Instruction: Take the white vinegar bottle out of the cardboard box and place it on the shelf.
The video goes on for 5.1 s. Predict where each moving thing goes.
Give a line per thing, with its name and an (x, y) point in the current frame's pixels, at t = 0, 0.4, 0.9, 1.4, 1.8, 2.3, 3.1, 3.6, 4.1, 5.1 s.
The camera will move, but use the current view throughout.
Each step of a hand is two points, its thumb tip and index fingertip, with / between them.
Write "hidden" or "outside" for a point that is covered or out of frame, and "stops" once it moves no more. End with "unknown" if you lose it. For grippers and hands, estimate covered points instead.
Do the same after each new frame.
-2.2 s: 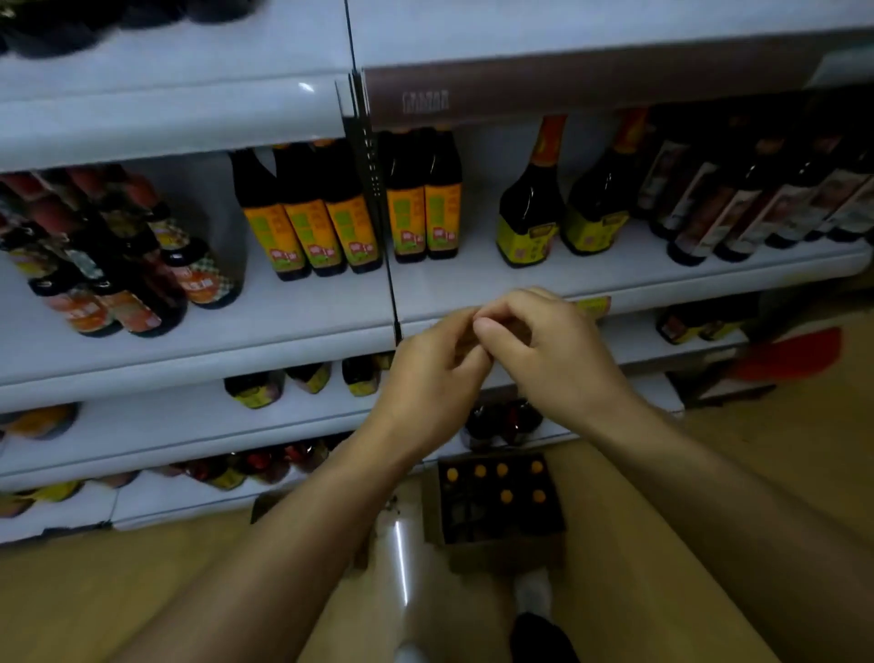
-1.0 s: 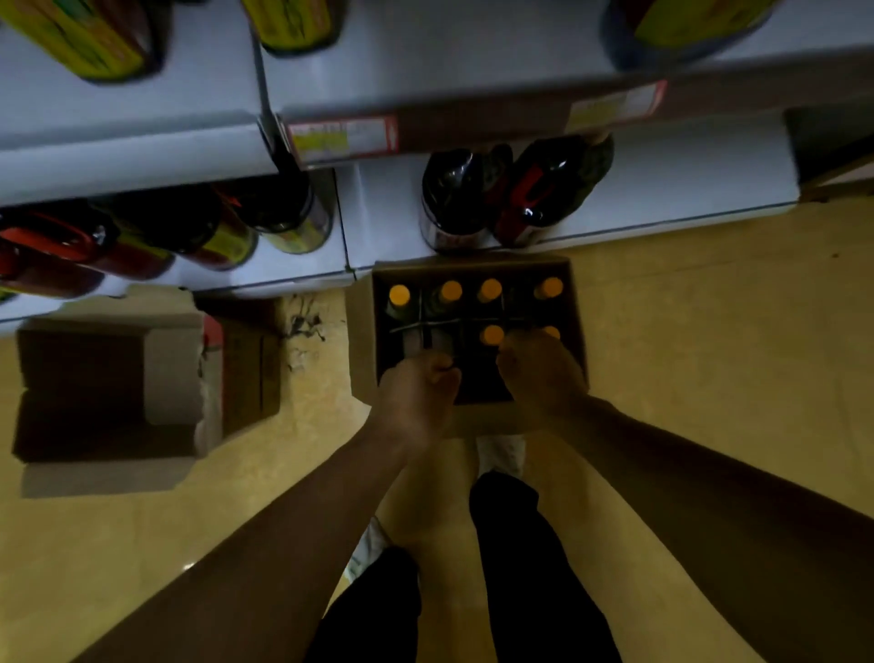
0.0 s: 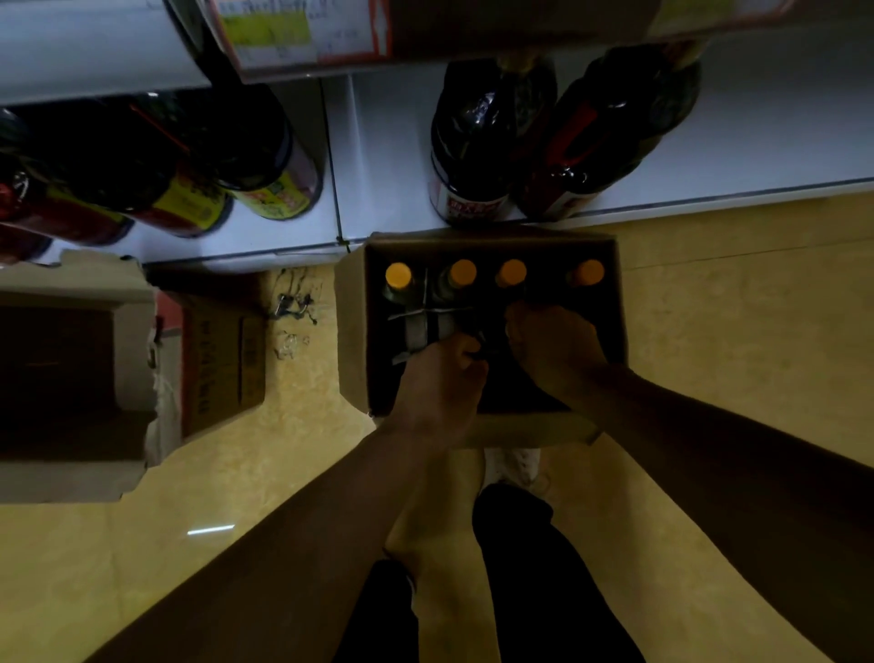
white vinegar bottle with orange cap: (511, 342) (535, 323) hidden hidden hidden hidden hidden hidden hidden hidden
left hand: (478, 355)/(477, 338) (549, 345)/(531, 281) unknown
right hand: (516, 327)/(514, 327) (559, 303)/(561, 286) unknown

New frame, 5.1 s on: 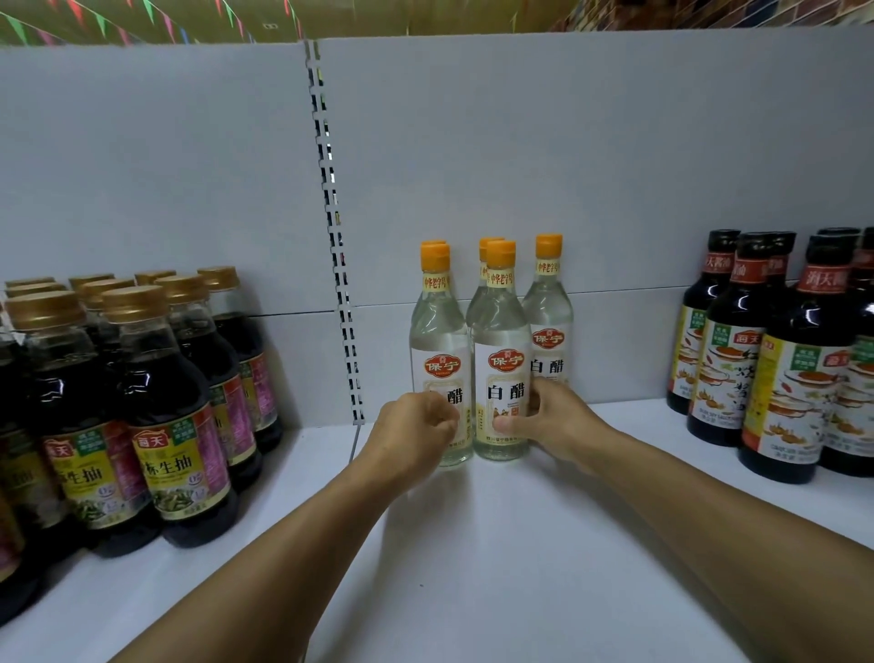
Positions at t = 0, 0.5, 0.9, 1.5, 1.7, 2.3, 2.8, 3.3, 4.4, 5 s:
left hand: (448, 416)/(457, 414) (463, 433)/(473, 434) (530, 474)/(532, 464) outside outside outside outside outside outside outside
right hand: (489, 428)/(494, 393) (515, 435)/(508, 410) (551, 459)/(537, 433) outside/(604, 649) outside outside outside outside outside outside

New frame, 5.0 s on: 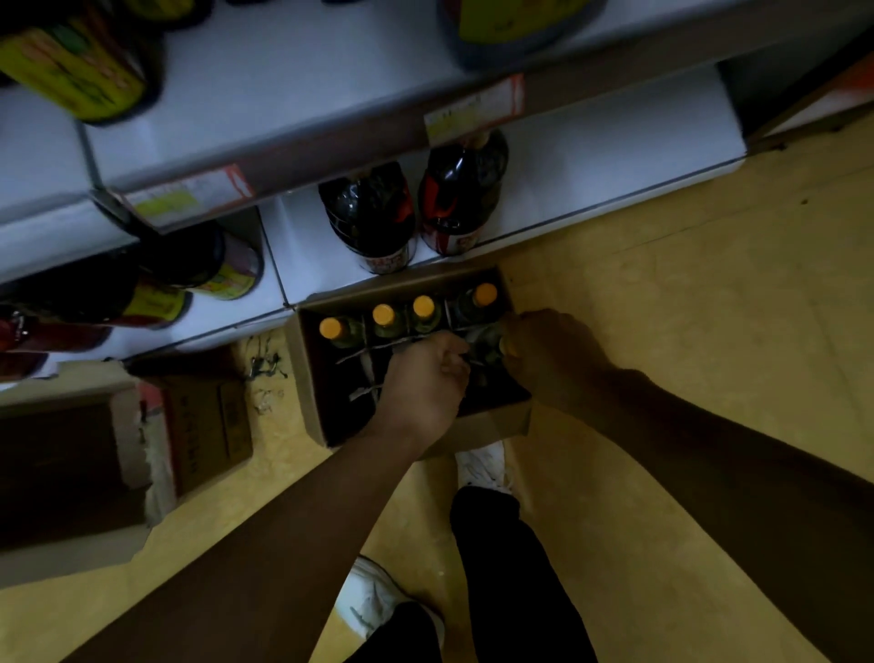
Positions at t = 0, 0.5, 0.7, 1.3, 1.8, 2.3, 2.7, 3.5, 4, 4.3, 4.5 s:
white vinegar bottle with orange cap: (492, 347) (474, 380) hidden hidden hidden hidden hidden hidden hidden hidden hidden
left hand: (456, 362)/(468, 348) (508, 410)/(525, 249) unknown
right hand: (503, 342)/(502, 333) (495, 343)/(495, 271) unknown

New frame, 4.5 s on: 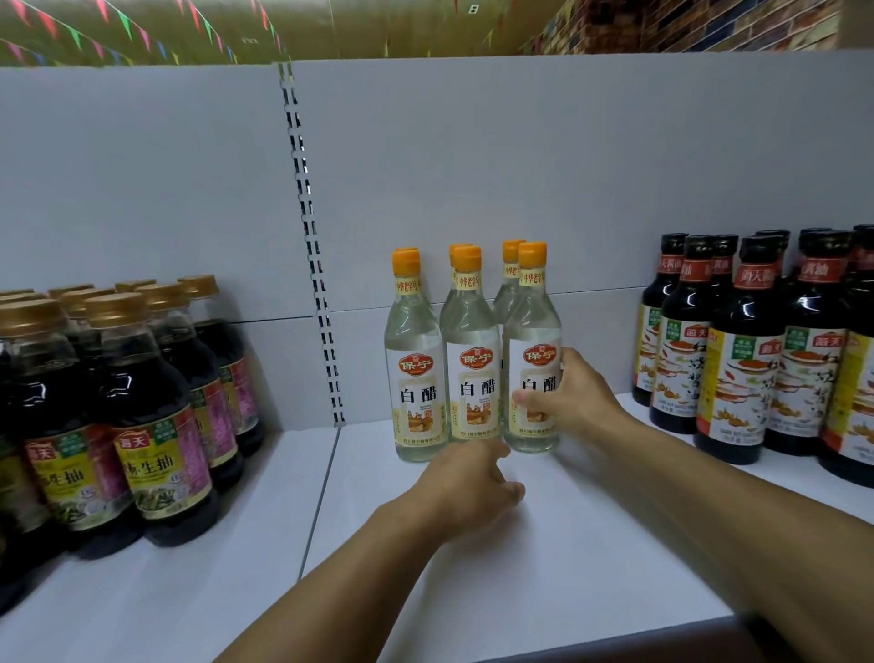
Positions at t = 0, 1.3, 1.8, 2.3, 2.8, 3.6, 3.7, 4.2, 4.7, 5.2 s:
left hand: (525, 480)/(510, 440) (534, 486)/(513, 455) (632, 571)/(655, 565) outside outside outside outside outside outside outside
right hand: (513, 395)/(537, 364) (541, 423)/(548, 372) (611, 533)/(582, 495) outside outside outside outside outside outside outside

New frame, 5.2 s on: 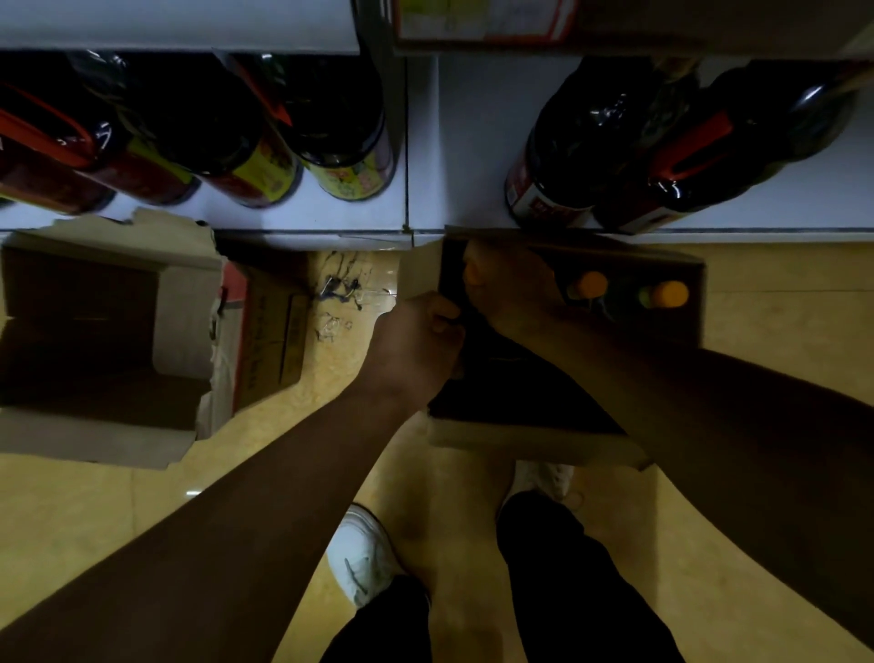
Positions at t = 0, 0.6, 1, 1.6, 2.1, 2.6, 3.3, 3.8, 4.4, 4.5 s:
white vinegar bottle with orange cap: (472, 280) (550, 327) hidden hidden hidden hidden hidden hidden hidden hidden
left hand: (451, 330)/(462, 317) (493, 359)/(484, 264) unknown
right hand: (480, 272)/(477, 282) (543, 278)/(556, 232) unknown

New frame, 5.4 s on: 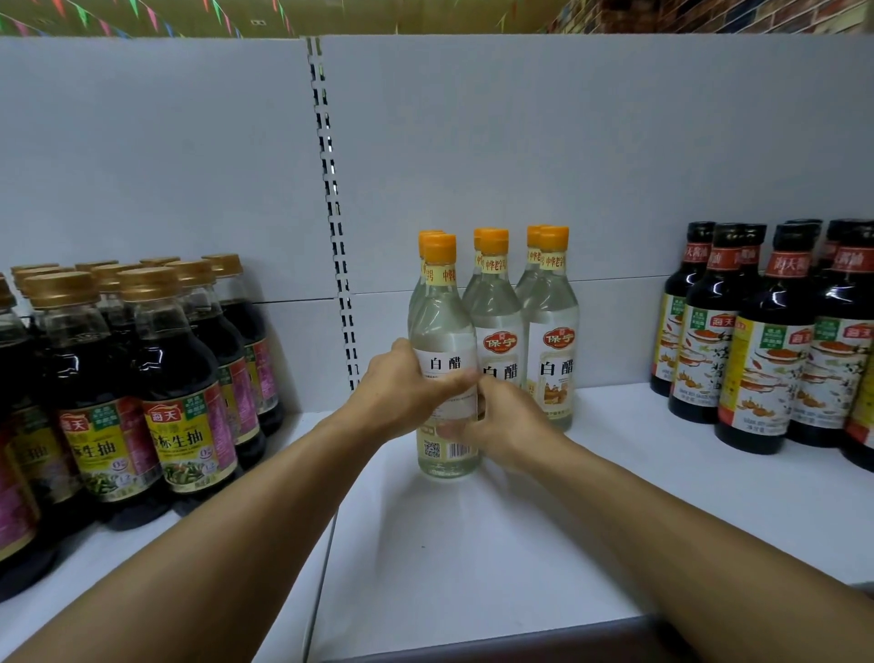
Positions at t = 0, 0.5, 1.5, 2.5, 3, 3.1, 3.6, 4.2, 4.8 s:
white vinegar bottle with orange cap: (444, 366) (445, 367) (489, 473) hidden hidden hidden hidden hidden hidden
left hand: (480, 372)/(447, 358) (464, 401)/(414, 372) outside/(488, 561) outside outside outside outside outside outside
right hand: (433, 428)/(445, 396) (453, 422)/(448, 403) outside/(568, 578) outside outside outside outside outside outside

